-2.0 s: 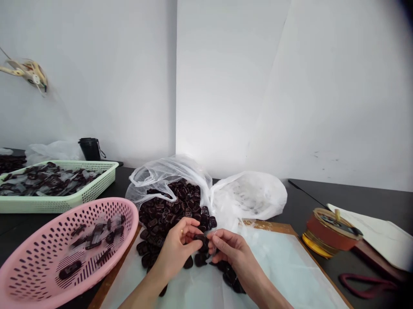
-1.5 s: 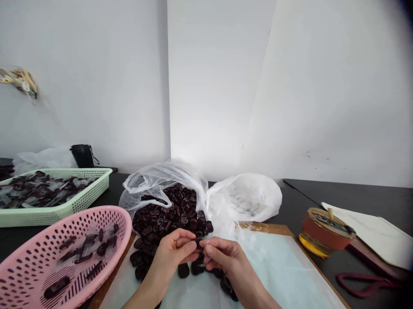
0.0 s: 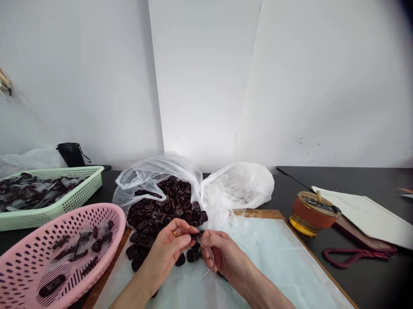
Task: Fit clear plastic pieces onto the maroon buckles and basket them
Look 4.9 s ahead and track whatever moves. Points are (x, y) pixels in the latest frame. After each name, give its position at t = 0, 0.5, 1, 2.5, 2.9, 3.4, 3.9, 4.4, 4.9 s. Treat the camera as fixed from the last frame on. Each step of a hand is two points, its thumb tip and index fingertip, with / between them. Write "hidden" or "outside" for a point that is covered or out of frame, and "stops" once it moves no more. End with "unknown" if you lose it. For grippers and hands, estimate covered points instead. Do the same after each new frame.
maroon buckle: (195, 236) (194, 237) (195, 239) (194, 240) (194, 241) (195, 242) (191, 244) (192, 239) (194, 236)
clear plastic strip: (205, 243) (203, 242) (197, 242) (196, 240) (193, 242) (195, 244) (193, 245) (194, 242) (195, 240)
left hand: (192, 235)/(189, 230) (190, 235)/(189, 229) (193, 241)/(190, 232) (191, 240)/(187, 229) (190, 242)/(187, 231) (190, 244)/(190, 234) (189, 249)/(190, 231) (194, 241)/(188, 231) (196, 238)/(192, 234)
right hand: (203, 241)/(207, 247) (198, 239)/(201, 246) (198, 238)/(199, 234) (198, 238)/(202, 237) (199, 240)/(202, 236) (198, 242)/(204, 236) (194, 241)/(199, 242) (192, 242)/(193, 241) (197, 242)/(197, 246)

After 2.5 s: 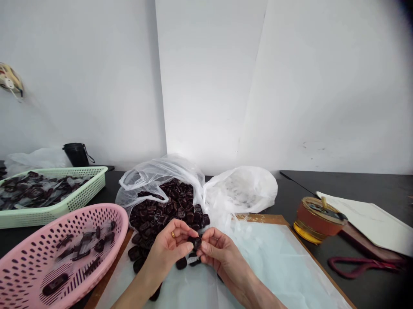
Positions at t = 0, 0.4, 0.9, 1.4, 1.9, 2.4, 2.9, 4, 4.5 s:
left hand: (193, 243)/(189, 232) (192, 245)/(190, 234) (193, 248)/(192, 237) (191, 252)/(192, 234) (197, 245)/(191, 234) (198, 241)/(195, 237) (198, 240)/(197, 241) (197, 243)/(193, 238) (200, 248)/(197, 241)
right hand: (201, 241)/(205, 241) (201, 244)/(204, 239) (200, 246)/(206, 240) (197, 245)/(202, 246) (195, 246)/(195, 245) (200, 246)/(199, 250) (204, 241)/(205, 245) (199, 239)/(200, 238) (199, 244)/(207, 236)

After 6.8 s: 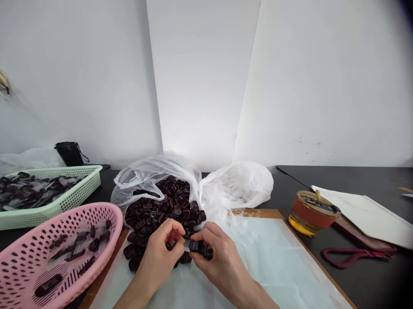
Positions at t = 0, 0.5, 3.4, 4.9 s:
maroon buckle: (195, 246) (196, 245) (45, 248) (45, 248)
clear plastic strip: hidden hidden (201, 230) (192, 232)
left hand: (181, 241)/(184, 238) (192, 235)/(186, 249) (196, 255)/(186, 229) (179, 229)/(184, 220)
right hand: (198, 252)/(192, 244) (198, 249)/(193, 243) (216, 214)/(217, 220) (198, 236)/(196, 240)

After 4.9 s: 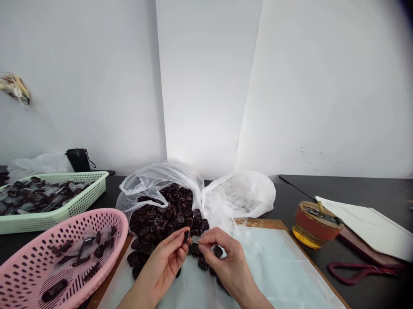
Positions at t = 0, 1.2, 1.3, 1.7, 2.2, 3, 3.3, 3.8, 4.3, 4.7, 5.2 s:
maroon buckle: (188, 238) (193, 243) (194, 243) (195, 247) (192, 249) (200, 249) (196, 246) (199, 249) (200, 252) stops
clear plastic strip: (196, 239) (199, 244) (198, 243) (197, 246) (194, 250) (202, 249) (199, 249) (201, 250) (202, 251) (204, 248) (202, 246)
left hand: (183, 237)/(187, 228) (191, 242)/(192, 234) (191, 243)/(193, 234) (195, 245)/(195, 238) (197, 253)/(200, 243) (202, 251)/(204, 245) (199, 247)/(201, 240) (201, 252)/(201, 240) (203, 258)/(202, 243) (205, 264)/(205, 246) (207, 261)/(205, 245)
right hand: (202, 245)/(200, 248) (204, 247)/(200, 252) (204, 247)/(200, 250) (203, 249)/(201, 251) (197, 251)/(193, 249) (204, 241)/(206, 245) (202, 241)/(203, 244) (200, 246)/(205, 242) (202, 249)/(207, 244) (204, 255)/(208, 243) (202, 251)/(206, 243)

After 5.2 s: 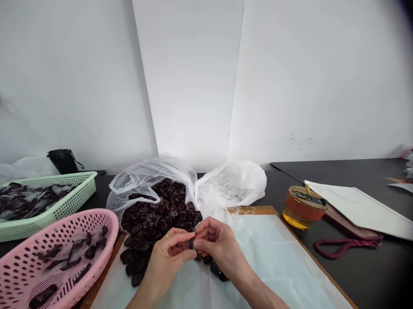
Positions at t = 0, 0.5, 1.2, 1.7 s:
clear plastic strip: (194, 238) (192, 236) (182, 238) (177, 242)
left hand: (198, 252)/(196, 236) (190, 239)/(196, 233) (177, 228)/(173, 227) (190, 236)/(183, 250)
right hand: (192, 242)/(198, 235) (192, 239)/(197, 236) (192, 247)/(187, 239) (186, 250)/(180, 243)

